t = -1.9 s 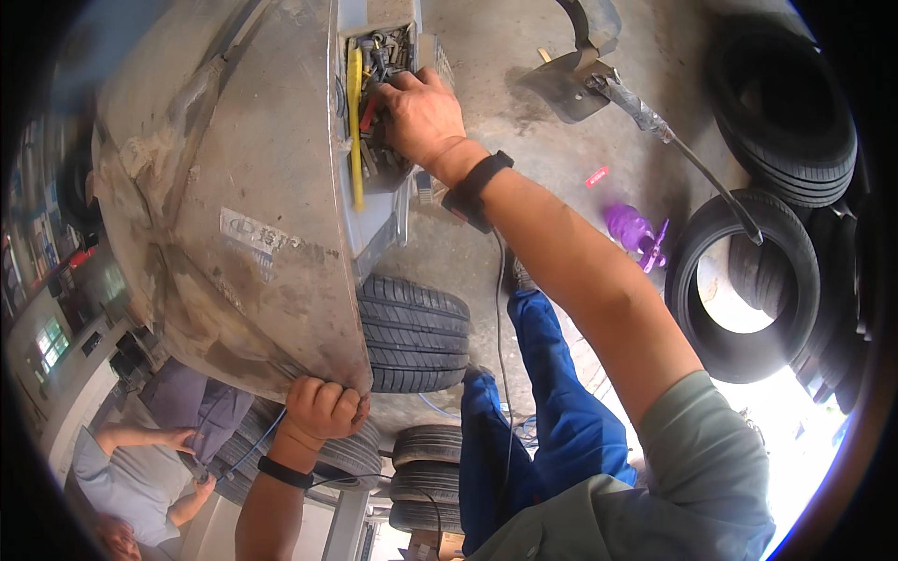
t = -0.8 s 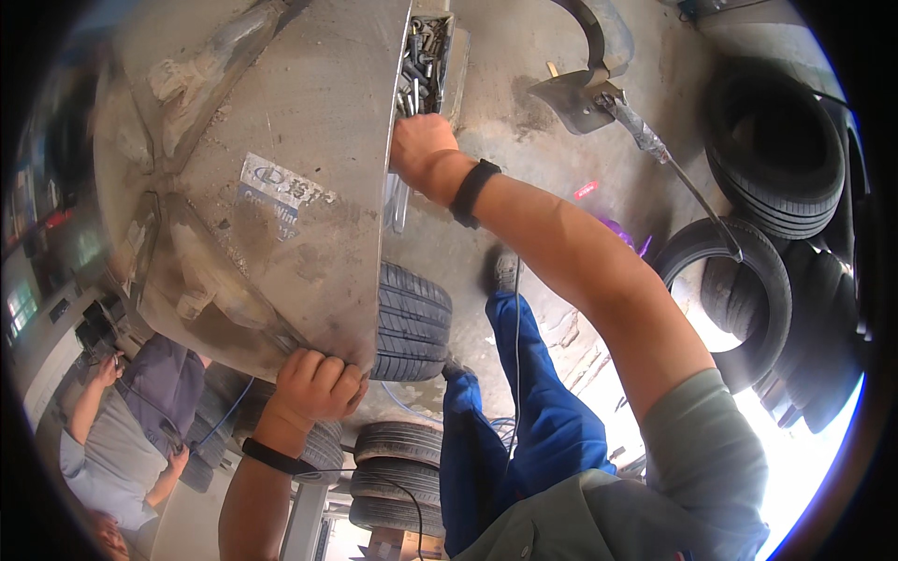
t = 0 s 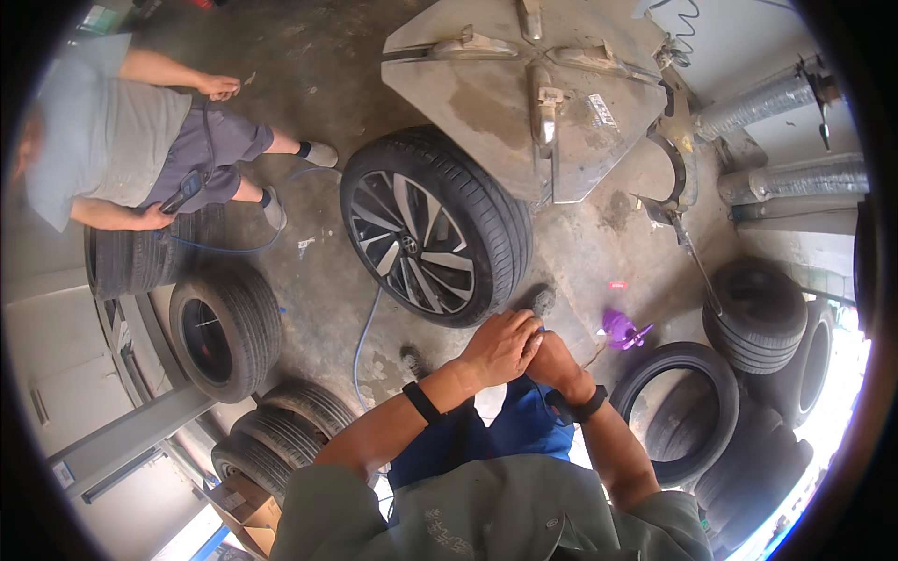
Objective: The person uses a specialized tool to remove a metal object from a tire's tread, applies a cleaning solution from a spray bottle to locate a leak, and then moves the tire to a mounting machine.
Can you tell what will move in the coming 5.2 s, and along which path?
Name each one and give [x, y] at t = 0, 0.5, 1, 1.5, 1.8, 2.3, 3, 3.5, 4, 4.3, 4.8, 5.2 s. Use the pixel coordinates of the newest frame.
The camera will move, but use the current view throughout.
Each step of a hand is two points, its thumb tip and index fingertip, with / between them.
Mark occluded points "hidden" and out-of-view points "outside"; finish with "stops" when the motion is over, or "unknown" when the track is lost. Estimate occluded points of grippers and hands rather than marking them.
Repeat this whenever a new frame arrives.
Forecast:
red-handled valve core tool: hidden [346, 412] [278, 326] [286, 272] [288, 247] [302, 222] [364, 204] stops
left hand: [537, 340]/[540, 325] [332, 419]/[336, 401] [265, 331]/[268, 314] [276, 284]/[274, 266] [278, 259]/[281, 241] [292, 234]/[298, 225] [357, 216]/[360, 215] [356, 208]/[363, 207] [368, 203]/[372, 206] stops
right hand: [517, 349]/[511, 342] [367, 410]/[371, 400] [314, 291]/[305, 289] [319, 243]/[309, 247] [327, 224]/[316, 224] [324, 205]/[313, 207] [372, 198]/[363, 203] [378, 194]/[369, 201] [360, 213]/[367, 223] [362, 210]/[364, 217] [370, 212]/[355, 209] [369, 208]/[355, 211]

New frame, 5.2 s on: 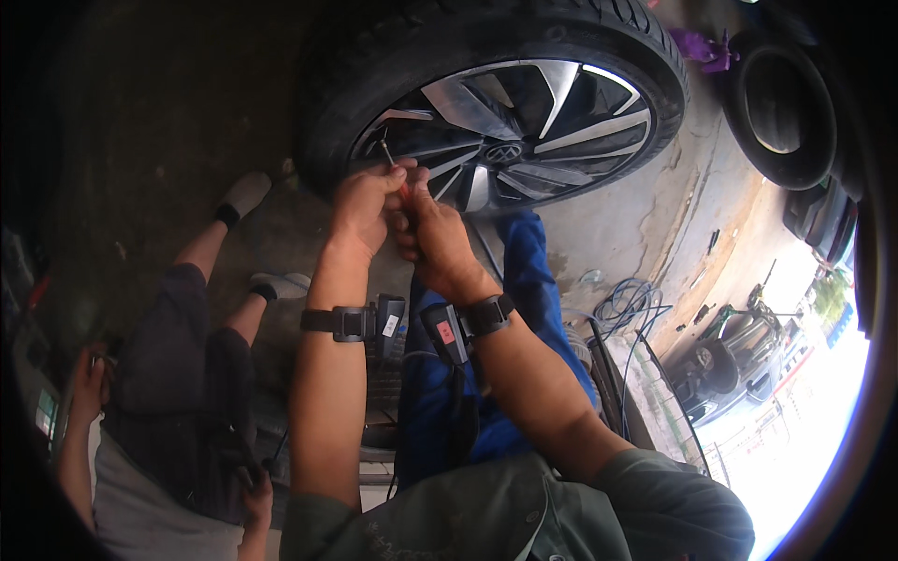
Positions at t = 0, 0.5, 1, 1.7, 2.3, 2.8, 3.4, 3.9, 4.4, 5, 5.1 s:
red-handled valve core tool: [401, 187] [401, 182] [395, 171] [393, 167] [392, 168] [391, 163] [388, 161] [388, 163] [412, 207] [399, 172] [400, 171]
left hand: [403, 168]/[411, 165] [395, 164]/[404, 163] [398, 163]/[406, 163] [349, 145]/[280, 103] [370, 147]/[284, 106] [368, 148]/[284, 111] [368, 148]/[283, 114] [371, 149]/[284, 115] [376, 198]/[386, 208] [399, 176]/[423, 188] [401, 176]/[422, 190]
right hand: [415, 183]/[397, 208] [411, 182]/[408, 200] [401, 184]/[407, 199] [406, 170]/[394, 187] [394, 164]/[387, 182] [400, 158]/[390, 183] [394, 160]/[398, 177] [397, 161]/[385, 180] [390, 154]/[398, 168] [387, 144]/[395, 146] [387, 141]/[395, 145]

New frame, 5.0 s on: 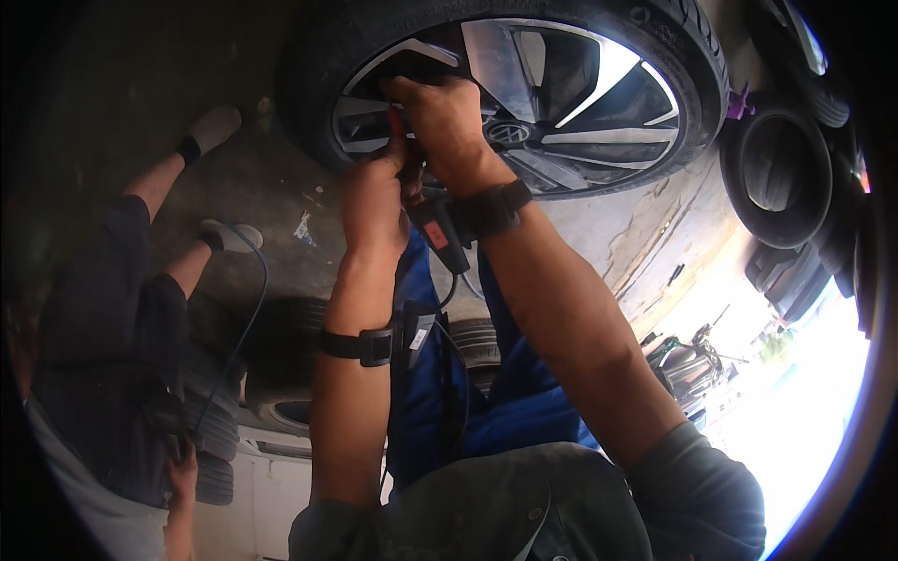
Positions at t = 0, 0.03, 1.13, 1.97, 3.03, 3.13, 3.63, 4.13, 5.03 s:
red-handled valve core tool: [396, 125] [396, 124] [400, 142] [399, 135] [398, 161] [398, 195] [434, 294] [554, 302] [541, 320]
purple spray bottle: [738, 104] [738, 104] [738, 104] [738, 104] [738, 104] [738, 104] [738, 104] [712, 89] [508, 280]
left hand: [397, 128]/[421, 147] [398, 128]/[419, 149] [407, 155]/[412, 170] [392, 124]/[410, 156] [407, 166]/[422, 197] [403, 208]/[415, 233] [448, 297]/[441, 293] [565, 304]/[554, 307] [550, 327]/[542, 331]
right hand: [389, 91]/[396, 97] [390, 88]/[396, 95] [398, 108]/[394, 95] [390, 117]/[377, 107] [414, 105]/[401, 117] [487, 124]/[465, 135] [714, 169]/[704, 165] [720, 99]/[714, 100] [538, 241]/[522, 264]

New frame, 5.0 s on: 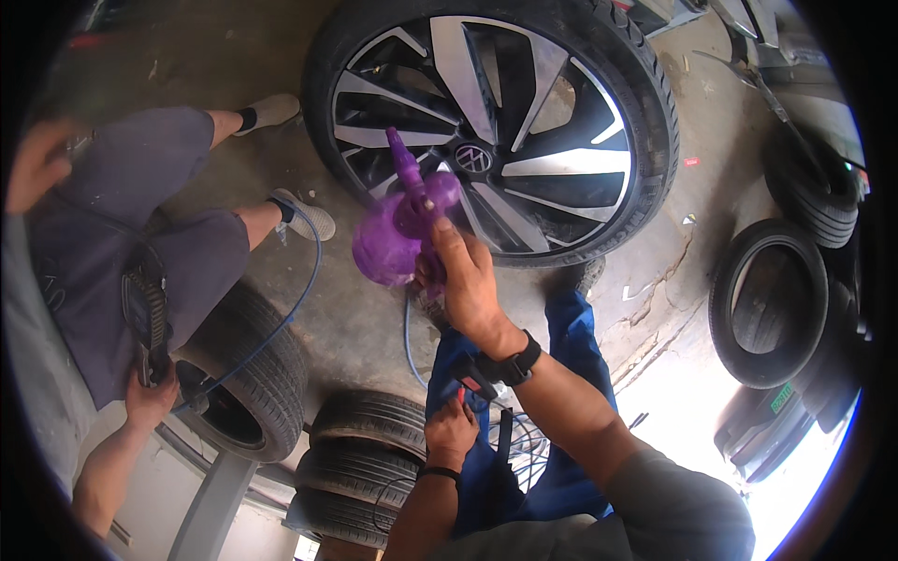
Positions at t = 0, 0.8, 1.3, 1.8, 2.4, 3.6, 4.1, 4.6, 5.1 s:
red-handled valve core tool: [462, 394] [447, 389] [449, 392] [458, 394] [471, 389] [514, 401] [515, 410] [513, 409] [513, 397]
purple spray bottle: [403, 224] [373, 176] [375, 175] [528, 313] [667, 303] [683, 264] stops
left hand: [469, 405]/[459, 407] [451, 399]/[442, 405] [453, 400]/[444, 407] [461, 403]/[453, 407] [475, 401]/[467, 405] [517, 407]/[510, 414] [517, 417]/[511, 419] [517, 416]/[510, 421] [517, 405]/[508, 413]
right hand: [452, 217]/[435, 251] [405, 142]/[385, 176] [401, 154]/[387, 183] [548, 341]/[554, 338] [683, 316]/[675, 319] [581, 389]/[579, 386] [543, 379]/[559, 385] [541, 377]/[558, 384] [549, 365]/[568, 374]

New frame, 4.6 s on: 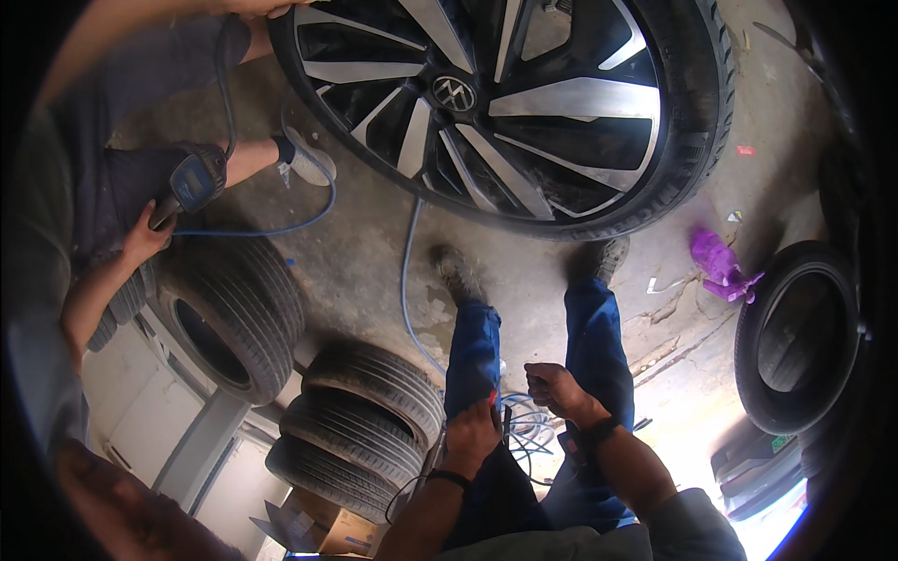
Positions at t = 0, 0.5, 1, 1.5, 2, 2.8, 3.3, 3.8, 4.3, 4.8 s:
red-handled valve core tool: [492, 397] [494, 383] [479, 410] [406, 467] [404, 466] outside hidden hidden hidden hidden
left hand: [495, 406]/[486, 410] [497, 394]/[485, 400] [486, 422]/[476, 425] [415, 476]/[412, 472] [414, 473]/[410, 472] outside unknown
right hand: [529, 367]/[547, 380] [539, 356]/[559, 370] [733, 350]/[740, 374] [781, 430]/[776, 448] [777, 467]/[768, 482] unknown

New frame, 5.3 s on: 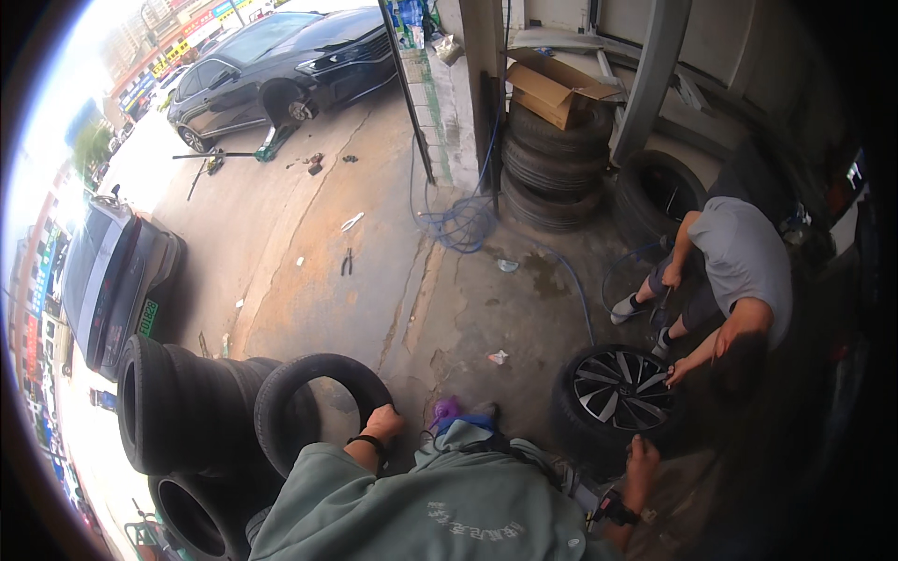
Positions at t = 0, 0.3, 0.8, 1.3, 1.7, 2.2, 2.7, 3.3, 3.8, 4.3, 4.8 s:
left hand: [401, 418]/[396, 415] [405, 439]/[399, 439] [416, 446]/[408, 448] [409, 449]/[406, 448] [390, 443]/[384, 445] [397, 407]/[384, 412] [421, 409]/[413, 408] [413, 438]/[409, 437] [418, 428]/[416, 430] [421, 433]/[414, 432] [417, 437]/[405, 437]
right hand: [639, 440]/[632, 449] [680, 394]/[673, 410] [668, 427]/[662, 442] [655, 438]/[649, 452] [652, 445]/[650, 461] [641, 500]/[634, 510] [641, 500]/[631, 513] [657, 451]/[651, 466] [660, 449]/[652, 462] [654, 457]/[650, 469] [647, 463]/[644, 475]

